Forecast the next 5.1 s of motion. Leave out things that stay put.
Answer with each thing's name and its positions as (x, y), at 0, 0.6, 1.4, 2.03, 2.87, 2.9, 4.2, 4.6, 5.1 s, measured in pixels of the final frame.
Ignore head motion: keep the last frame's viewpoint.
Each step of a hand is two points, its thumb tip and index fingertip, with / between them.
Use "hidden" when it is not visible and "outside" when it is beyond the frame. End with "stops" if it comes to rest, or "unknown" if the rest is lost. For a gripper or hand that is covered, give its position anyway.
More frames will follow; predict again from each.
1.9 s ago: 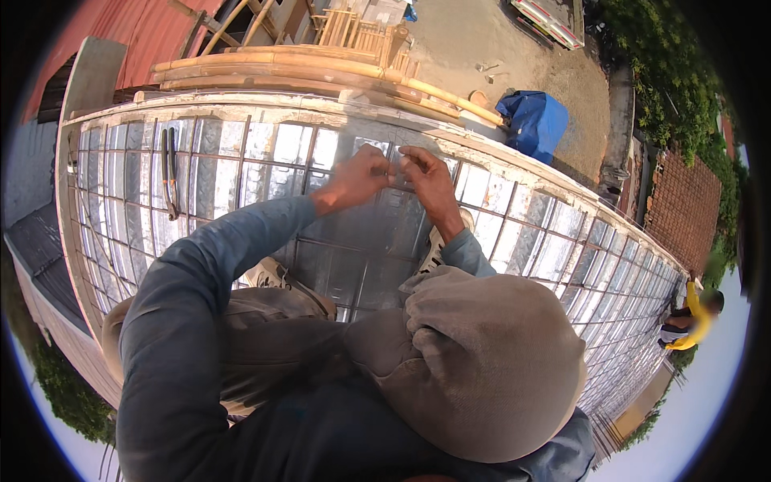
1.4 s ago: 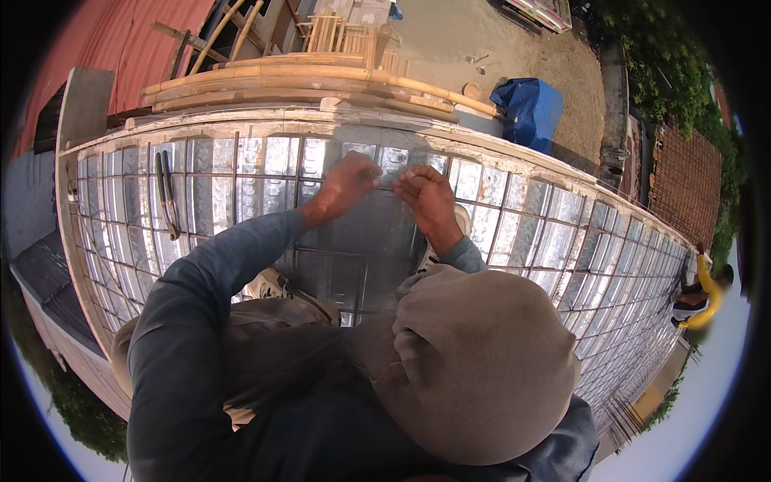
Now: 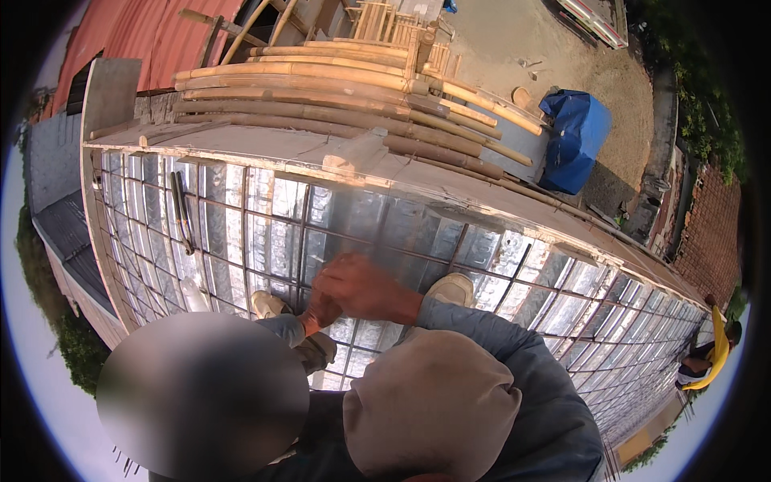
thin metal tie wire: hidden (385, 247) (381, 234) (386, 234) (368, 229) (365, 226) hidden hidden (404, 169)
left hand: (360, 290)/(364, 267) (367, 247)/(371, 239) (375, 240)/(385, 234) (376, 238)/(386, 240) (369, 242)/(367, 232) (365, 239)/(364, 229) (379, 238)/(389, 224) (375, 246)/(381, 237) (374, 219)/(378, 216)
right hand: (333, 297)/(315, 285) (406, 258)/(397, 248) (390, 213)/(384, 214) (397, 205)/(396, 209) (354, 244)/(355, 237) (351, 241)/(351, 233) (364, 252)/(365, 245) (366, 242)/(360, 236) (438, 119)/(434, 114)

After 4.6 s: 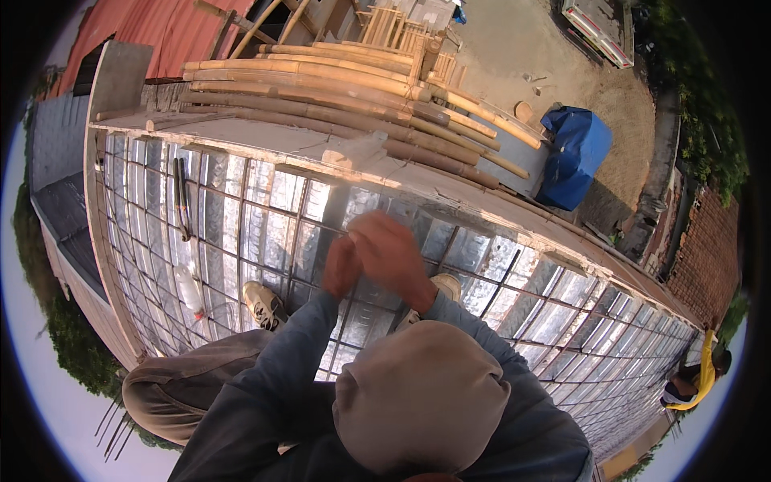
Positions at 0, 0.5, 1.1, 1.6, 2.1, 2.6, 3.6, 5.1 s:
thin metal tie wire: hidden (399, 169) (387, 207) (393, 226) (387, 213) (403, 178) (399, 164) (399, 166)
left hand: (368, 243)/(374, 236) (368, 218)/(372, 215) (382, 236)/(383, 233) (387, 231)/(390, 225) (405, 221)/(400, 217) (388, 209)/(389, 219) (365, 205)/(354, 221) (387, 167)/(389, 166)
right hand: (358, 236)/(352, 230) (435, 123)/(431, 118) (408, 221)/(402, 210) (392, 238)/(392, 237) (354, 221)/(354, 205) (436, 175)/(425, 174) (409, 156)/(398, 154) (402, 169)/(408, 173)

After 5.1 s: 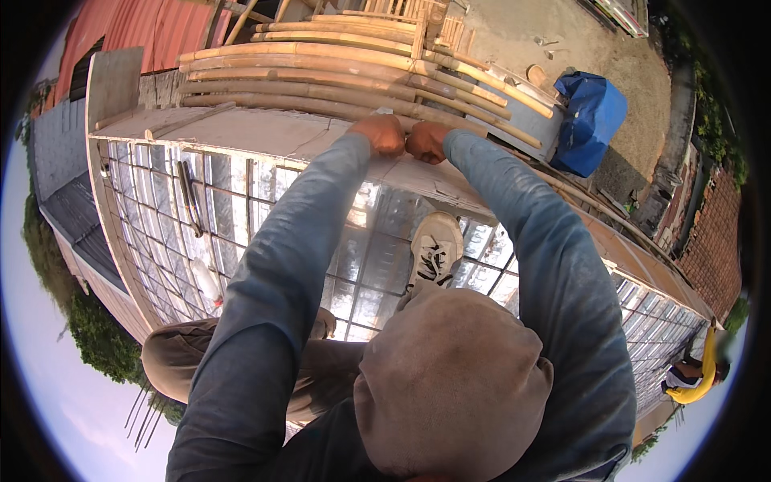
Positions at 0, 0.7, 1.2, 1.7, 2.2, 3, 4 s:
thin metal tie wire: (404, 149) (410, 147) (415, 149) (423, 152) (418, 148) (405, 135) (401, 142)
left hand: (391, 152)/(393, 150) (405, 133)/(398, 131) (406, 154)/(397, 144) (409, 151)/(411, 146) (416, 149)/(404, 143) (412, 107)/(407, 107) (393, 115)/(390, 114)
right hand: (407, 152)/(413, 157) (413, 137)/(407, 138) (413, 150)/(411, 155) (415, 153)/(414, 150) (414, 154)/(414, 151) (414, 157)/(408, 154) (422, 148)/(414, 147)

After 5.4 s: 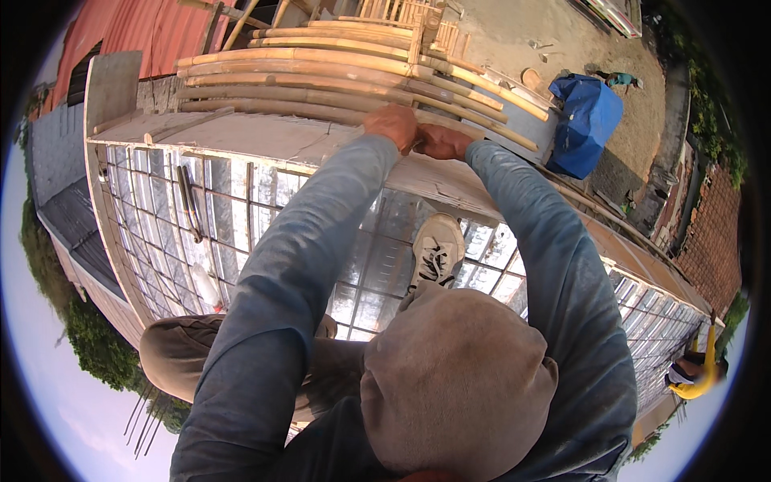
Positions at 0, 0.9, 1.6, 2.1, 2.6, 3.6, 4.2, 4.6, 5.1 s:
left hand: (405, 142)/(400, 133) (403, 156)/(395, 146) (406, 148)/(397, 153) (407, 147)/(397, 149) (397, 158)/(388, 156) (393, 162)/(392, 156) (385, 225)/(390, 178) (385, 212)/(382, 181) (396, 191)/(387, 182)
right hand: (416, 153)/(401, 141) (409, 149)/(410, 145) (404, 161)/(404, 152) (403, 159)/(404, 153) (414, 159)/(408, 156) (422, 144)/(426, 148) (432, 133)/(430, 141) (390, 119)/(397, 128) (416, 132)/(406, 119)

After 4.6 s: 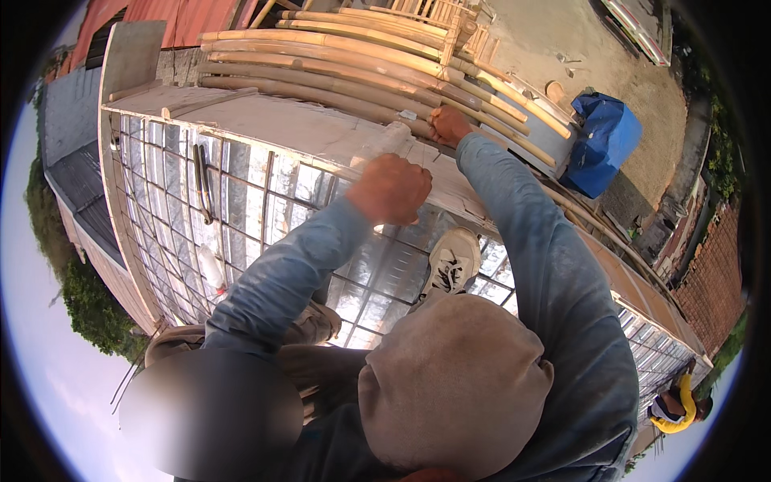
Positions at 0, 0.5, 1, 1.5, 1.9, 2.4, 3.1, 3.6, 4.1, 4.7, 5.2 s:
thin metal tie wire: (436, 154) (443, 151) (436, 158) (437, 160) (442, 161) (441, 154) (463, 137) (447, 140) (437, 163) (441, 161) (442, 154)
left hand: (410, 218)/(411, 185) (424, 198)/(415, 187) (419, 203)/(416, 187) (425, 218)/(419, 191) (410, 208)/(417, 177) (398, 204)/(408, 179) (401, 196)/(407, 181) (399, 212)/(419, 173) (406, 216)/(423, 188) (448, 178)/(421, 180) (428, 181)/(439, 164)
right hand: (423, 119)/(429, 129) (450, 139)/(441, 123) (444, 160)/(443, 160) (441, 159)/(449, 156) (441, 157)/(448, 155) (453, 135)/(455, 135) (534, 59)/(523, 57) (462, 86)/(465, 85) (442, 158)/(445, 158) stops

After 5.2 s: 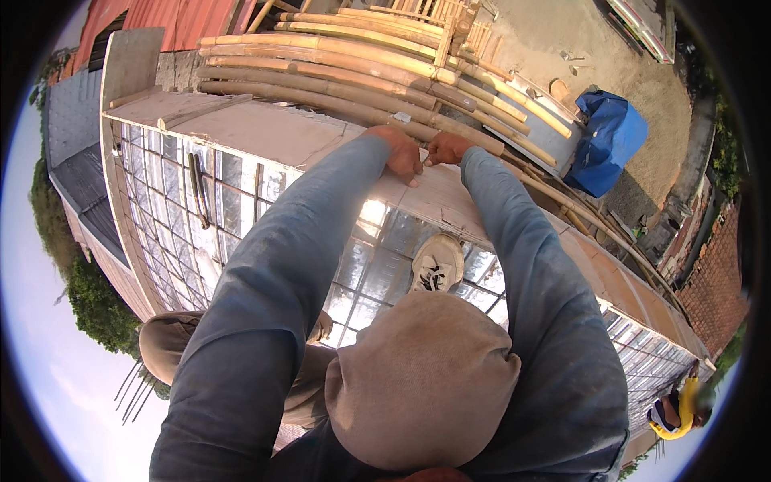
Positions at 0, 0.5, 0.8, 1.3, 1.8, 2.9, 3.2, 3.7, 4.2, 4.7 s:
left hand: (409, 187)/(421, 168) (412, 190)/(420, 171) (413, 191)/(415, 174) (416, 189)/(418, 174) (414, 188)/(415, 174) (405, 171)/(411, 168) (415, 176)/(410, 165) stops
right hand: (427, 167)/(433, 160) (433, 166)/(426, 164) (435, 174)/(431, 171) (409, 156)/(406, 155) (432, 173)/(435, 170) (434, 170)/(434, 169) (433, 167)/(432, 166) (429, 166)/(421, 167) (427, 165)/(417, 166) (424, 163)/(422, 160)

